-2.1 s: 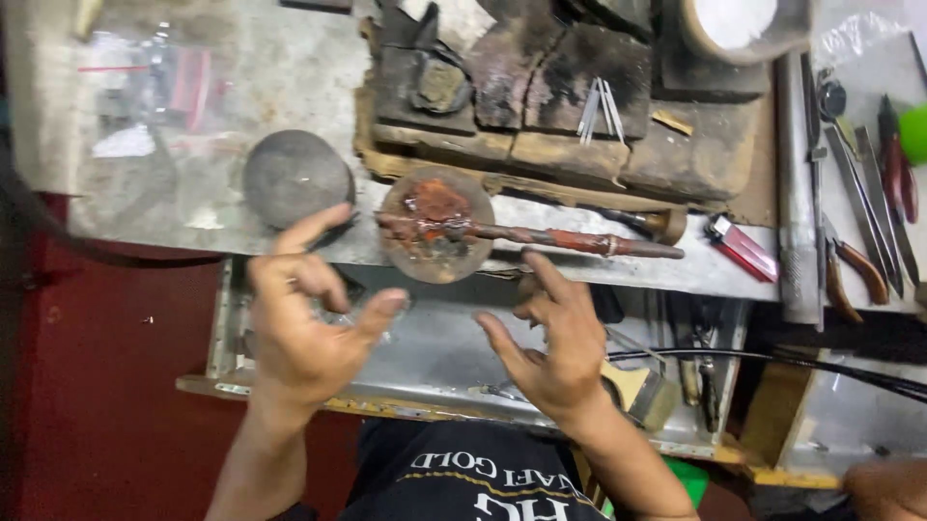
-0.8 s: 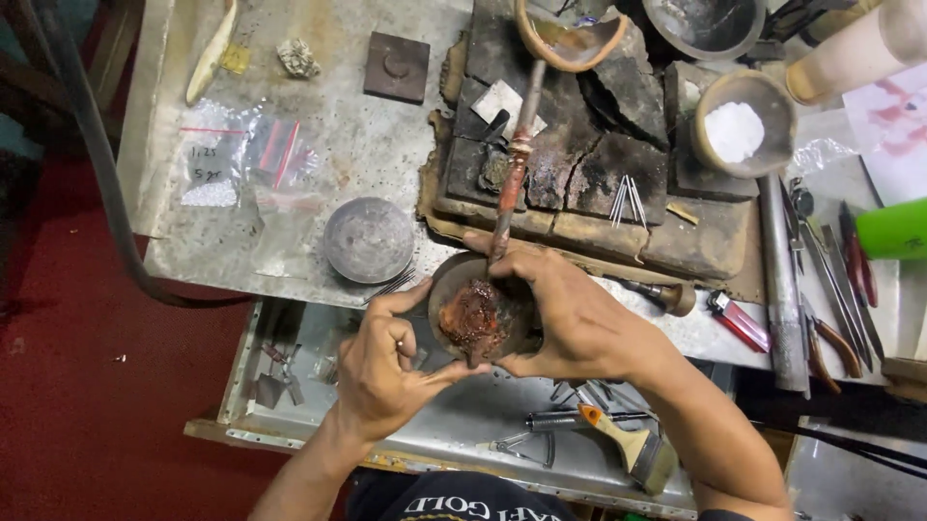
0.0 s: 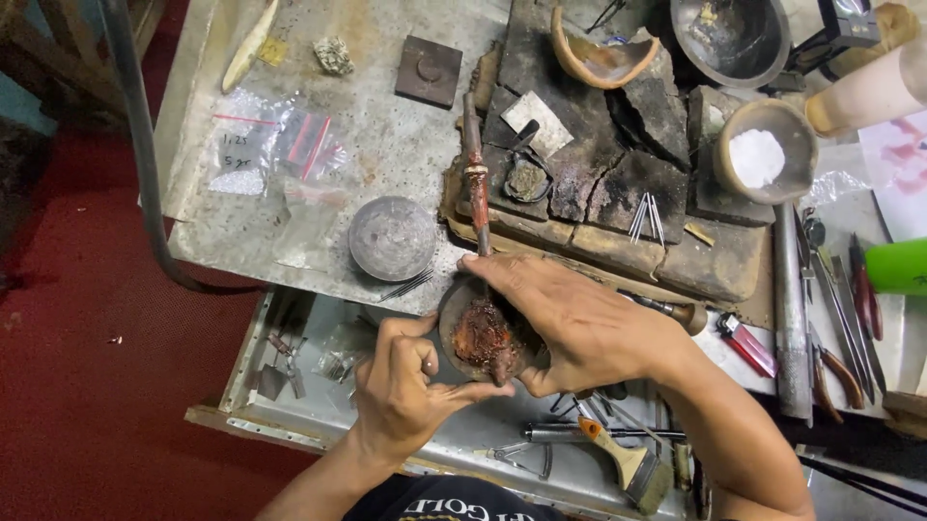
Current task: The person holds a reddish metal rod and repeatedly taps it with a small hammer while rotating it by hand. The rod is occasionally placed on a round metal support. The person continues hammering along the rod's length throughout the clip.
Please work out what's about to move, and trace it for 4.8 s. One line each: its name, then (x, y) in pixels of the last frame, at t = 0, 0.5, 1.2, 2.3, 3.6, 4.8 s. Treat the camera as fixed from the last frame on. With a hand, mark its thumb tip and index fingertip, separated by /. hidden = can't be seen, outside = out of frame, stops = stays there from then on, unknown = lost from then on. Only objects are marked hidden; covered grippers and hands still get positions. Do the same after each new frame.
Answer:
reddish wax-coated metal rod: (482, 232) (476, 230) (492, 253) (577, 321) (584, 305) (584, 305)
round metal block topped with red wax: (485, 330) (485, 324) (564, 320) (635, 337) (654, 326) (654, 326)
left hand: (506, 396)/(421, 371) (492, 380)/(417, 365) (546, 361)/(498, 368) (466, 333)/(495, 326) (522, 297)/(522, 290) (528, 294)/(534, 279)
right hand: (519, 372)/(471, 263) (495, 396)/(474, 263) (588, 364)/(523, 259) (636, 372)/(605, 289) (804, 368)/(814, 356) unknown

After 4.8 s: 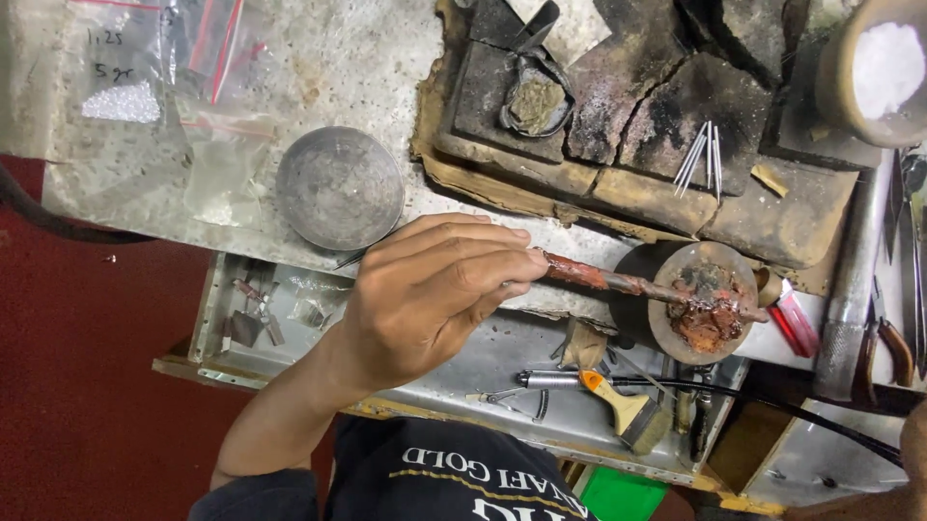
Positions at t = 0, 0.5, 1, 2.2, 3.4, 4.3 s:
small hammer: hidden hidden hidden (669, 354) (724, 334) (752, 336)
thin steel punch: hidden hidden hidden hidden (396, 302) (552, 300)
left hand: (527, 284)/(537, 264) (537, 279)/(547, 262) (547, 279)/(554, 264) (546, 287)/(547, 275) (375, 302)/(418, 293) (544, 273)/(543, 283)

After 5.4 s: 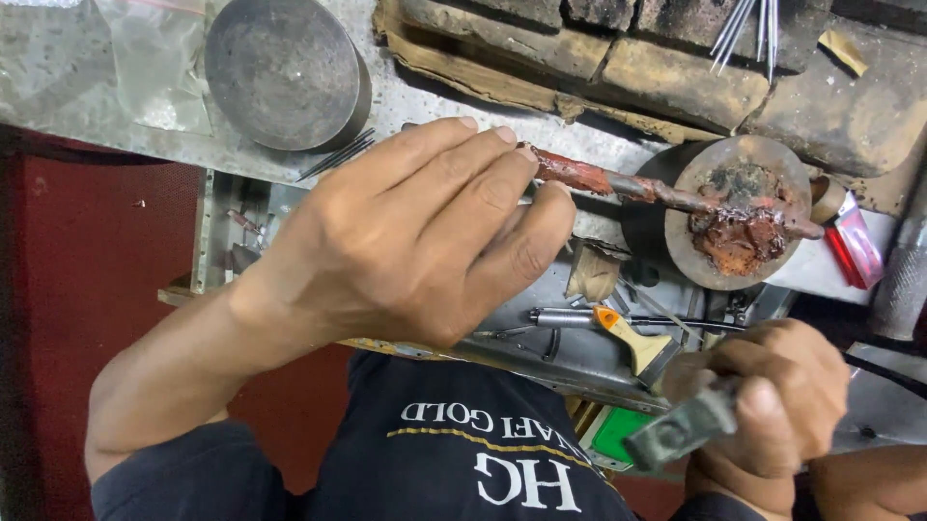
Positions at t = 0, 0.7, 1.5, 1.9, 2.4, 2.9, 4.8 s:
small hammer: (710, 412) (782, 320) (858, 258) (838, 258) (802, 270) (722, 263) hidden
thin steel punch: hidden hidden (487, 158) (484, 164) (475, 171) (481, 182) (494, 183)
left hand: (554, 196)/(547, 199) (544, 162)/(548, 163) (499, 169)/(506, 149) (502, 175)/(507, 147) (494, 179)/(499, 156) (488, 173)/(502, 164) (504, 195)/(511, 171)
right hand: (702, 353)/(748, 386) (768, 366)/(819, 333) (827, 328)/(891, 293) (814, 322)/(877, 293) (800, 339)/(853, 304) (887, 376)/(814, 317) unknown

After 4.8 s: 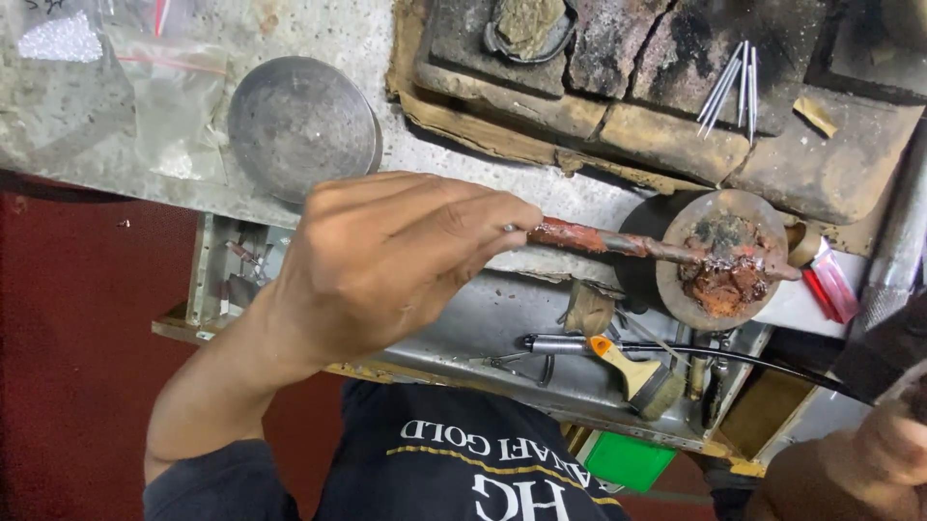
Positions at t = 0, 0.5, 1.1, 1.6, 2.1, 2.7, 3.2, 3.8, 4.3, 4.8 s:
small hammer: hidden (897, 351) (732, 367) (830, 419) (832, 333) (786, 325) (787, 319) (775, 316) (763, 313) (755, 318)
thin steel punch: (511, 227) (519, 226) (514, 225) (510, 224) (500, 227) (488, 223) (484, 213) (492, 224) (489, 224) (489, 235)
left hand: (520, 239)/(527, 216) (529, 230)/(535, 214) (533, 239)/(544, 228) (525, 233)/(527, 219) (515, 245)/(521, 218) (501, 237)/(514, 212) (495, 227)/(507, 207) (504, 241)/(507, 210) (494, 240)/(507, 212) (506, 247)/(503, 219)

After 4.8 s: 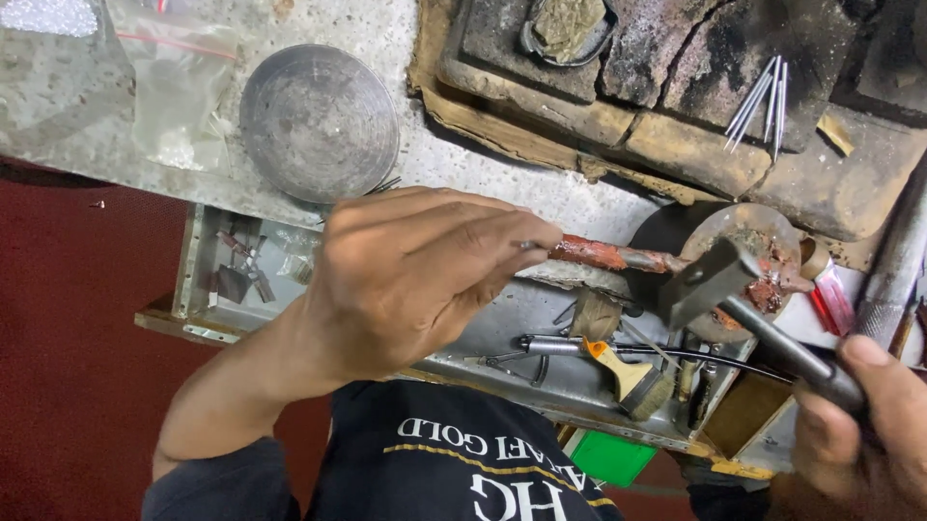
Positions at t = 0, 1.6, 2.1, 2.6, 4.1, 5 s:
small hammer: (760, 327) (836, 508) (808, 428) outside (844, 318) (612, 318)
left hand: (539, 256)/(542, 229) (560, 241)/(573, 239) (564, 267)/(579, 253) (534, 274)/(543, 264) (525, 271)/(538, 255) (520, 282)/(541, 255)
right hand: (830, 356)/(809, 350) (881, 426)/(845, 478) (800, 374)/(817, 389) (918, 330)/(924, 342) (882, 381)/(853, 382) (728, 408)/(768, 322)

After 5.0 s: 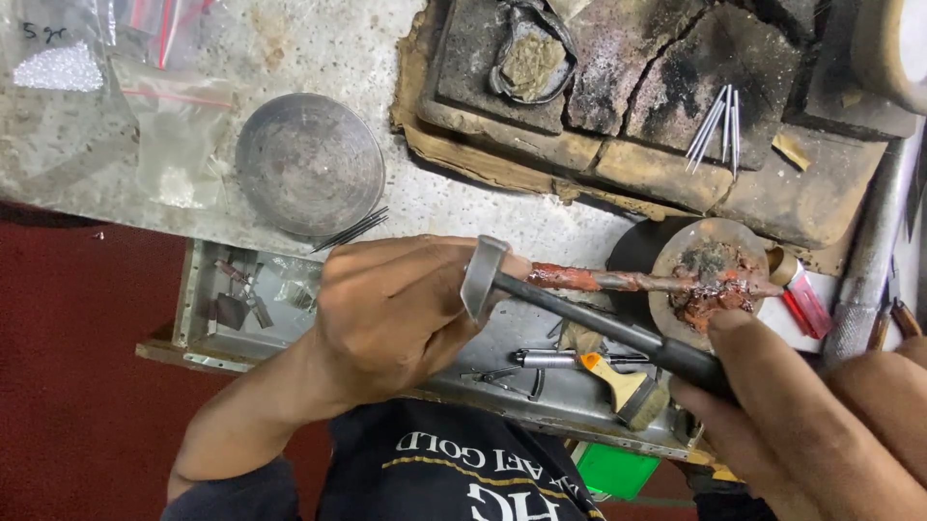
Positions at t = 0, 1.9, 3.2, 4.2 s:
reddish wax-coated metal rod: (608, 281) (608, 281) (693, 282) (688, 274)
round metal block topped with red wax: (701, 279) (701, 279) (811, 278) (844, 263)
small hammer: (594, 321) (887, 284) (846, 352) (924, 357)
thin steel punch: hidden (493, 255) (552, 208) (526, 264)
left hand: (500, 288)/(517, 263) (504, 276)/(521, 266) (550, 227)/(560, 205) (548, 272)/(566, 252)
right hand: (705, 402)/(734, 318) (891, 337)/(839, 329) (668, 299)/(789, 293) (841, 359)/(840, 375)

